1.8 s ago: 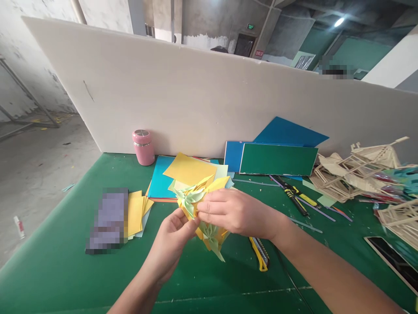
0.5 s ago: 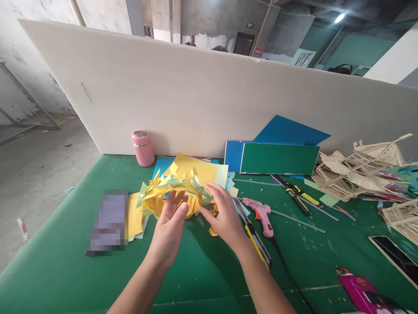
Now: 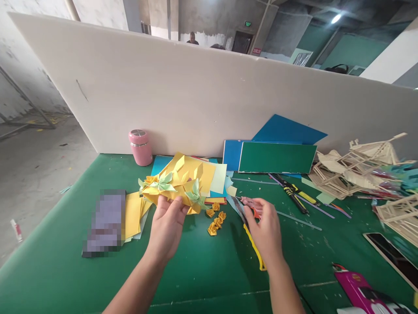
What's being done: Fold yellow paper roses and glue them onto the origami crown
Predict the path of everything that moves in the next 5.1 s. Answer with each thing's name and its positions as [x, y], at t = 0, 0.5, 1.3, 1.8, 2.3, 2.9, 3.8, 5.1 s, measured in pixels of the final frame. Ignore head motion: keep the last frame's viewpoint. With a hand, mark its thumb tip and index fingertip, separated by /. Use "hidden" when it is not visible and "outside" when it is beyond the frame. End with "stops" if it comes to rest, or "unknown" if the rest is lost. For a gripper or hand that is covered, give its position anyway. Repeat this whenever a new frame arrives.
yellow origami crown with green leaves: [175, 189] [188, 182] [183, 186] [181, 186] [182, 186] [180, 187] [178, 187] [177, 188]
pink hot glue gun: [254, 208] [258, 210] [230, 209] [217, 211] [219, 212] [218, 213] [246, 194] [250, 211]
left hand: [182, 193]/[177, 184] [188, 203]/[181, 186] [186, 199]/[179, 180] [186, 199]/[180, 180] [185, 199]/[178, 180] [186, 199]/[182, 183] [184, 198]/[185, 191] [182, 198]/[182, 190]
right hand: [246, 207]/[250, 201] [259, 220]/[260, 220] [231, 221]/[222, 216] [220, 222]/[216, 218] [221, 222]/[216, 219] [221, 221]/[219, 217] [245, 201]/[242, 202] [217, 205]/[216, 210]

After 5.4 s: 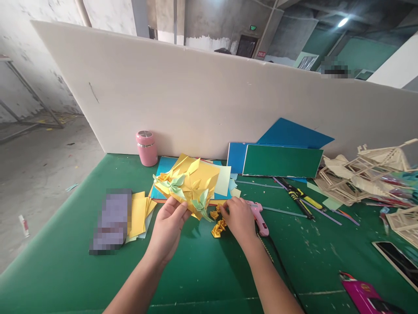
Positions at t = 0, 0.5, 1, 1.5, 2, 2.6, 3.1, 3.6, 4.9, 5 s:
yellow origami crown with green leaves: [184, 188] [184, 189] [184, 189] [185, 198] [184, 200] [185, 201] stops
small yellow paper rose: [219, 208] [221, 210] [221, 210] [206, 190] [197, 198] [196, 203] [196, 204] [196, 205] hidden hidden
left hand: [192, 198]/[190, 189] [192, 199]/[190, 191] [190, 198]/[193, 191] [195, 200]/[198, 191] [198, 204]/[202, 195] [199, 204]/[204, 197] [200, 205]/[204, 197] [203, 206]/[205, 199] stops
right hand: [222, 204]/[224, 213] [224, 203]/[223, 209] [227, 205]/[225, 212] [214, 187]/[212, 195] [206, 193]/[202, 203] [205, 196]/[202, 205] [202, 198]/[202, 206] [202, 197]/[202, 207] [204, 199]/[204, 210] [204, 199]/[204, 210]

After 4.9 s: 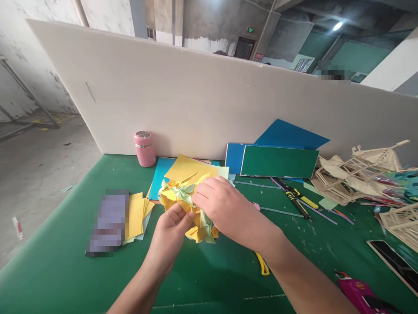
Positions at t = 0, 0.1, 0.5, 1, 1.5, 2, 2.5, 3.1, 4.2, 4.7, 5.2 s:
yellow origami crown with green leaves: [185, 203] [186, 203] [185, 204] [185, 205] [185, 205] [190, 200] [181, 196] [188, 191] [193, 196] [191, 194] [189, 193]
pink hot glue gun: [256, 208] [256, 208] [256, 208] [256, 208] [256, 208] [256, 208] [256, 208] [250, 211] [248, 199] [233, 214] [230, 211]
small yellow paper rose: hidden hidden hidden hidden hidden [190, 201] [172, 186] hidden hidden hidden hidden
left hand: [202, 209]/[202, 202] [201, 209]/[202, 202] [201, 209]/[201, 202] [201, 209]/[201, 202] [201, 210]/[200, 202] [192, 203]/[194, 192] [196, 207]/[181, 179] [188, 201]/[186, 187] [194, 202]/[191, 190] stops
right hand: [203, 200]/[202, 211] [202, 200]/[203, 211] [202, 200]/[202, 211] [201, 199]/[201, 211] [200, 200]/[202, 211] [235, 198]/[220, 187] [214, 229]/[224, 202] [244, 214]/[249, 204] [242, 219]/[241, 215] [235, 229]/[219, 217] [233, 224]/[221, 226]

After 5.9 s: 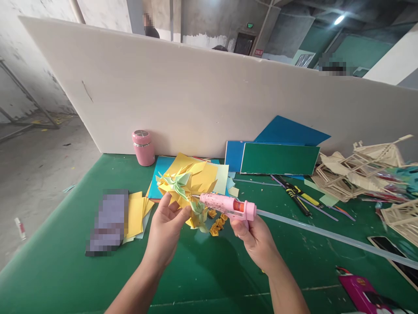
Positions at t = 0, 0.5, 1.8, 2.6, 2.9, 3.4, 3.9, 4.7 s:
pink hot glue gun: [231, 208] hidden [246, 206] [252, 210] stops
small yellow paper rose: [219, 223] [219, 223] [219, 223] [219, 224] [220, 224] [227, 201] [195, 203] [191, 206]
left hand: [195, 202]/[186, 187] [194, 201]/[185, 184] [190, 201]/[182, 182] [191, 202]/[181, 181] [191, 201]/[181, 180] [197, 204]/[189, 187] [198, 206]/[193, 193] [195, 205]/[195, 195]

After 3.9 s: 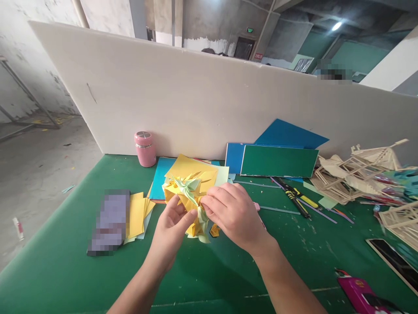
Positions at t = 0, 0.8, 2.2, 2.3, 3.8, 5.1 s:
right hand: [206, 199]/[205, 206] [203, 204]/[196, 204] [200, 201]/[198, 208] [200, 201]/[198, 207] [205, 200]/[201, 208] [207, 203]/[198, 212]

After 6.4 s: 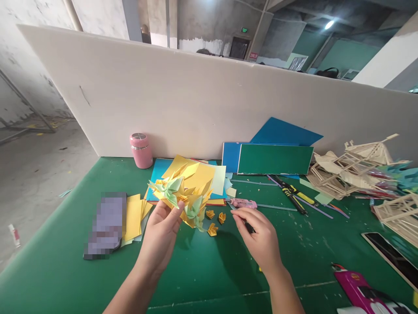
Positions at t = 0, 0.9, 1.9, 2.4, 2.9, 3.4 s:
left hand: [183, 198]/[180, 185] [183, 202]/[183, 196] [189, 204]/[187, 198] [189, 205]/[188, 199] [188, 204]/[187, 197] [181, 200]/[179, 184]
right hand: [237, 214]/[230, 214] [195, 201]/[191, 206] [196, 201]/[191, 204] [195, 199]/[197, 213] [195, 198]/[193, 207] [215, 227]/[219, 205]

